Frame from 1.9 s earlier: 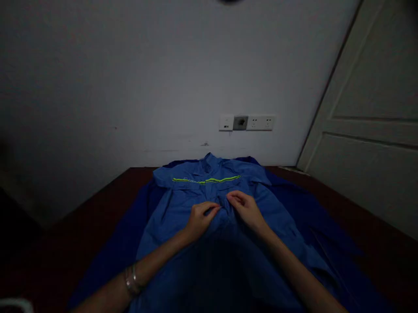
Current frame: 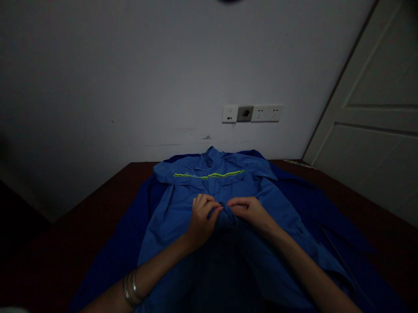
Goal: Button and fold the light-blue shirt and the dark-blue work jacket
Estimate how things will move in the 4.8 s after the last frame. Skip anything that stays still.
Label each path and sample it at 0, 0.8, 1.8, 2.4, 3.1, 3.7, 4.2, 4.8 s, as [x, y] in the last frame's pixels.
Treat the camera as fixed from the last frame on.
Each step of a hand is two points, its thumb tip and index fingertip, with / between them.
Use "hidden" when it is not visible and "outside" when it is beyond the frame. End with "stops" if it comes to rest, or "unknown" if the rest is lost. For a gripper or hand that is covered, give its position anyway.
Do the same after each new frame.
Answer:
left hand: [220, 206]/[221, 209] [220, 202]/[222, 196] [224, 209]/[226, 208] [224, 208]/[224, 207] [224, 209]/[223, 210] [223, 203]/[222, 203] [225, 206]/[224, 204] [218, 259]/[215, 257]
right hand: [229, 211]/[226, 209] [227, 207]/[225, 209] [229, 207]/[226, 207] [229, 205]/[227, 206] [229, 208]/[226, 209] [226, 212]/[234, 208] [237, 225]/[236, 225] [246, 205]/[241, 207]

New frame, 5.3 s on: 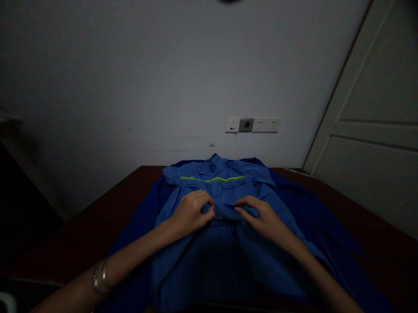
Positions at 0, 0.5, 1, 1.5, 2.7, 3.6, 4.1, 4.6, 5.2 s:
light-blue shirt with neon stripe: [223, 223] [224, 224] [224, 226] [222, 224] [223, 225] [227, 233] stops
left hand: [212, 207]/[213, 209] [206, 195]/[208, 197] [228, 220]/[229, 208] [216, 202]/[215, 197] [215, 192]/[214, 187] [238, 219]/[241, 222] [236, 218]/[236, 220] stops
right hand: [238, 210]/[234, 207] [238, 207]/[234, 204] [236, 212]/[228, 211] [236, 220]/[236, 220] [256, 220]/[244, 206] [245, 207]/[240, 203] [244, 216]/[237, 208] [245, 213]/[239, 213] [238, 217]/[236, 218]

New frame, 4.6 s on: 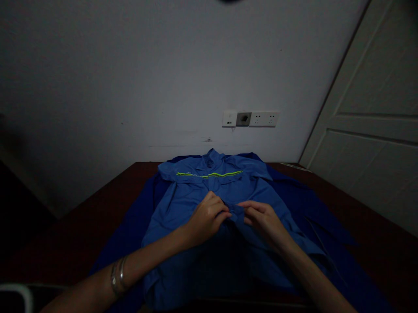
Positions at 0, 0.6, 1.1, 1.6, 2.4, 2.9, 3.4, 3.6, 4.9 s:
light-blue shirt with neon stripe: [225, 228] [224, 228] [225, 228] [223, 228] [223, 225] [222, 226] [227, 221] [221, 219] [220, 225]
left hand: [231, 214]/[231, 216] [230, 214]/[230, 217] [230, 214]/[231, 207] [231, 216]/[234, 215] [229, 212]/[232, 210] [226, 216]/[229, 220] [224, 228]/[230, 223] [191, 218]/[186, 225] [125, 267]/[113, 273]
right hand: [242, 209]/[235, 209] [234, 213]/[233, 214] [235, 211]/[234, 214] [234, 215]/[231, 218] [236, 209]/[233, 211] [235, 212]/[231, 214] [252, 231]/[243, 220] [291, 237]/[283, 228] [337, 266]/[326, 246]

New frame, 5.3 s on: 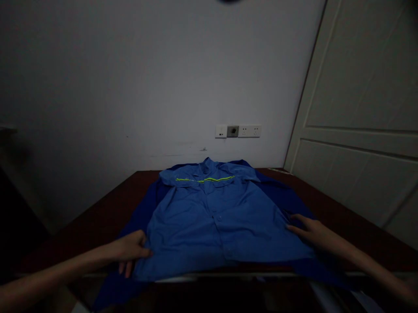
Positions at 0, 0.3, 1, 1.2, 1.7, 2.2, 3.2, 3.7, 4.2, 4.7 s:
light-blue shirt with neon stripe: [216, 219] [213, 214] [209, 221] [209, 221] [205, 208] [206, 210] [209, 198] [207, 196] [207, 201] [209, 208]
left hand: [156, 257]/[140, 263] [142, 227]/[131, 232] [156, 210]/[135, 220] [161, 184]/[153, 188] [173, 171]/[171, 171] unknown
right hand: [288, 225]/[287, 220] [290, 217]/[286, 207] [273, 212]/[272, 206] [250, 184]/[250, 184] [229, 164]/[229, 165] [227, 167]/[227, 166] [239, 144]/[242, 144] [241, 145]/[246, 145] [241, 150]/[243, 146] [252, 172]/[253, 173]

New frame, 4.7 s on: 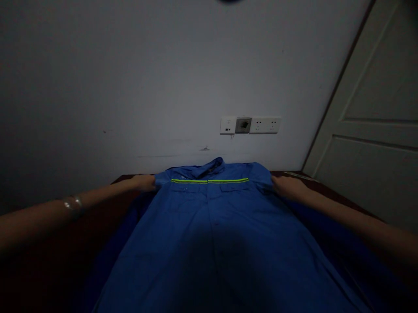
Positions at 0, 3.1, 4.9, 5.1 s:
light-blue shirt with neon stripe: [213, 233] [210, 230] [210, 225] [211, 226]
left hand: [158, 190]/[153, 190] [166, 183]/[169, 184] [191, 170]/[192, 170] [191, 173]/[196, 172]

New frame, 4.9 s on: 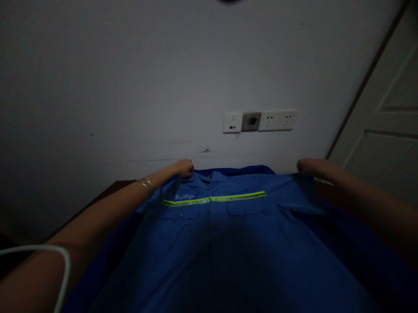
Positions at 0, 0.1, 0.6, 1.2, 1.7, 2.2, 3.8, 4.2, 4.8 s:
light-blue shirt with neon stripe: [214, 242] [214, 243] [213, 242] [213, 242] [214, 244] [214, 243] hidden [219, 268] [213, 296]
left hand: [190, 177]/[192, 175] [191, 180]/[196, 177] [194, 177]/[190, 178] [199, 169]/[197, 167] [204, 181]/[203, 180] [213, 175]/[213, 175] unknown
right hand: [297, 171]/[299, 173] [285, 175]/[286, 175] [212, 175]/[217, 175] [223, 166]/[225, 158] [244, 175]/[242, 175] [264, 180]/[266, 180] unknown

